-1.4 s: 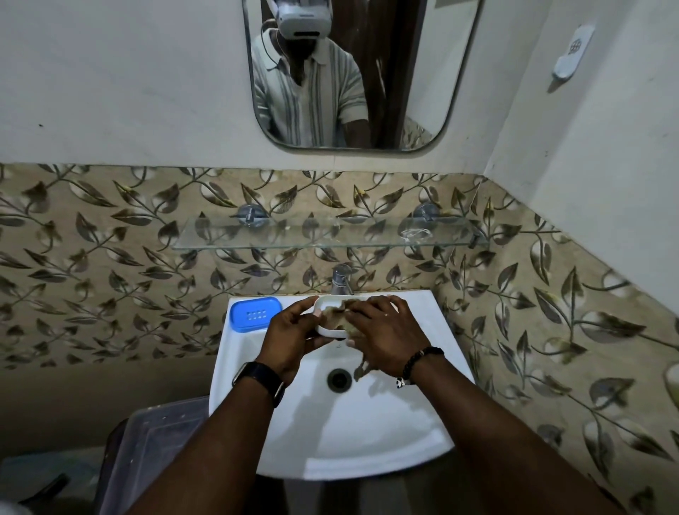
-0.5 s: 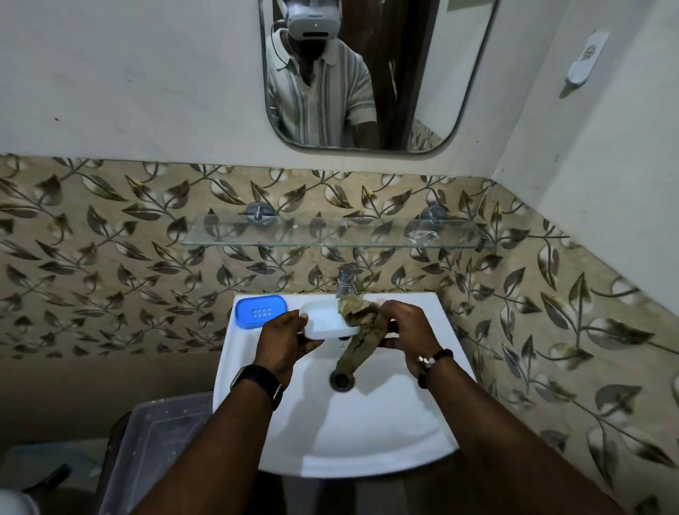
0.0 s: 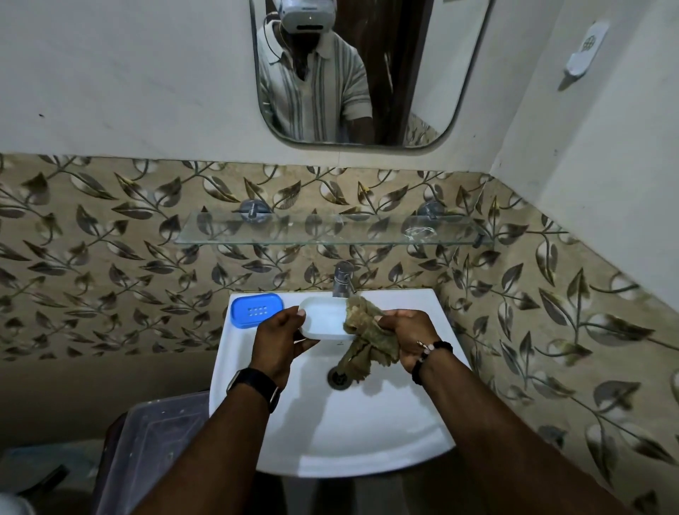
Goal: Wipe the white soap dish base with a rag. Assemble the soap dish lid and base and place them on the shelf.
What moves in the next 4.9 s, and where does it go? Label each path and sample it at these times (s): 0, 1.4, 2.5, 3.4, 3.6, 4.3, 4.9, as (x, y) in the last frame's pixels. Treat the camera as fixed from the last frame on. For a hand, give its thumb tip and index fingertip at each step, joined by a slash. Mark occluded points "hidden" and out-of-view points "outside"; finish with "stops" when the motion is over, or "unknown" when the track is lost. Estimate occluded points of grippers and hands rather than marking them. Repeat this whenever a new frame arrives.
white soap dish half: (328, 317) (338, 321) (334, 320) (213, 361) (198, 363) (231, 336) (277, 329)
blue slotted soap dish half: (257, 310) (257, 310) (257, 310) (257, 310) (256, 309) (265, 294) (289, 328)
olive-brown rag: (368, 338) (415, 297) (418, 305) stops
left hand: (304, 313)/(310, 311) (310, 320)/(313, 317) (306, 320)/(310, 315) (183, 367)/(191, 360) (169, 370)/(177, 363) (208, 342)/(212, 335) (257, 330)/(258, 311)
right hand: (375, 324)/(375, 322) (413, 310)/(426, 283) (372, 295)/(382, 272) (270, 322)/(255, 300) (268, 332)/(256, 312) (282, 287)/(265, 268) (298, 300)/(289, 300)

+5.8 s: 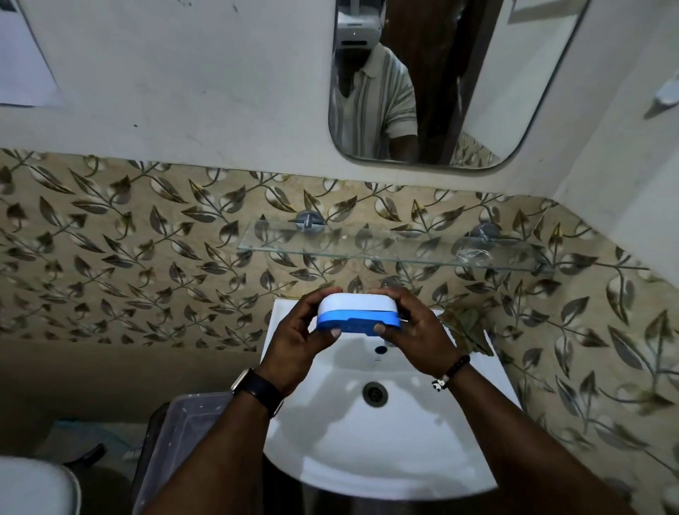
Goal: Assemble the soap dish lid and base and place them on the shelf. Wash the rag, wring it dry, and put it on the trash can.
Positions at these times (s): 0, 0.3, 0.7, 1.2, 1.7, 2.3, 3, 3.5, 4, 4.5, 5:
white soap dish half: (358, 304) (363, 304) (368, 306) (369, 299) (395, 221) (395, 224) stops
blue slotted soap dish half: (359, 322) (362, 320) (367, 323) (369, 318) (394, 244) stops
left hand: (339, 329)/(335, 291) (350, 322)/(335, 283) (355, 323)/(344, 289) (359, 319)/(344, 281) (387, 242)/(369, 200) (387, 239)/(371, 204) (419, 251)/(405, 216) (458, 345)/(475, 326) (451, 337)/(461, 323) (465, 323)/(459, 315) (475, 322)/(477, 336)
right hand: (375, 323)/(376, 291) (380, 318)/(380, 291) (393, 313)/(390, 294) (382, 334)/(391, 285) (406, 249)/(417, 217) (409, 243)/(412, 222) (438, 253)/(445, 226) (480, 331)/(481, 308) (473, 346)/(470, 327) (479, 352)/(471, 340) (490, 342)/(477, 329)

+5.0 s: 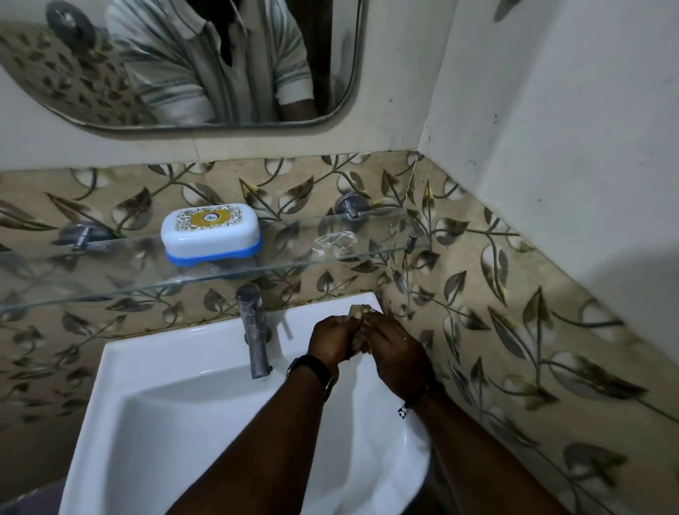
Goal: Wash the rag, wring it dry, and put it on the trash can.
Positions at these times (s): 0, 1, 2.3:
olive-brown rag: (359, 322) outside outside
left hand: (360, 316)/(363, 334) outside outside
right hand: (378, 337)/(363, 324) outside/(13, 410) outside

